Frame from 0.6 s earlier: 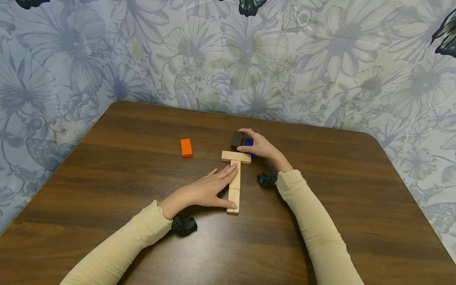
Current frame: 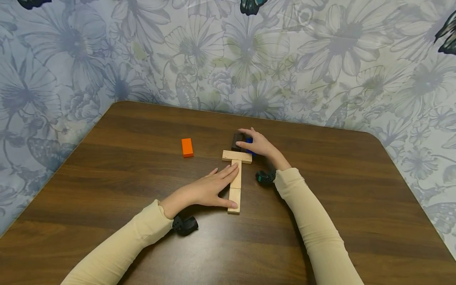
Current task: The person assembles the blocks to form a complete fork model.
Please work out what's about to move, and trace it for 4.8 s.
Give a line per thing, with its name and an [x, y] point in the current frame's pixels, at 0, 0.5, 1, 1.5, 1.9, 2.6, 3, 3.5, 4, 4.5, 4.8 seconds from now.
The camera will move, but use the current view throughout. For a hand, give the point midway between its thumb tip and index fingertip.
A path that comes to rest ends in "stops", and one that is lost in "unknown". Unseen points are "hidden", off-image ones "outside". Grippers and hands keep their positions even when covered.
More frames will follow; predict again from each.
right hand: [232, 136] [231, 140] [230, 140] [233, 151] [230, 163] unknown

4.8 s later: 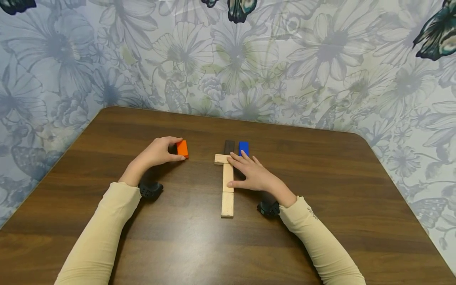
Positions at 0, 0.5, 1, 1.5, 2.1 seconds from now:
orange block: [182, 150] [210, 144] [213, 146] stops
left hand: [177, 148] [205, 144] [206, 145] [207, 146] [207, 149]

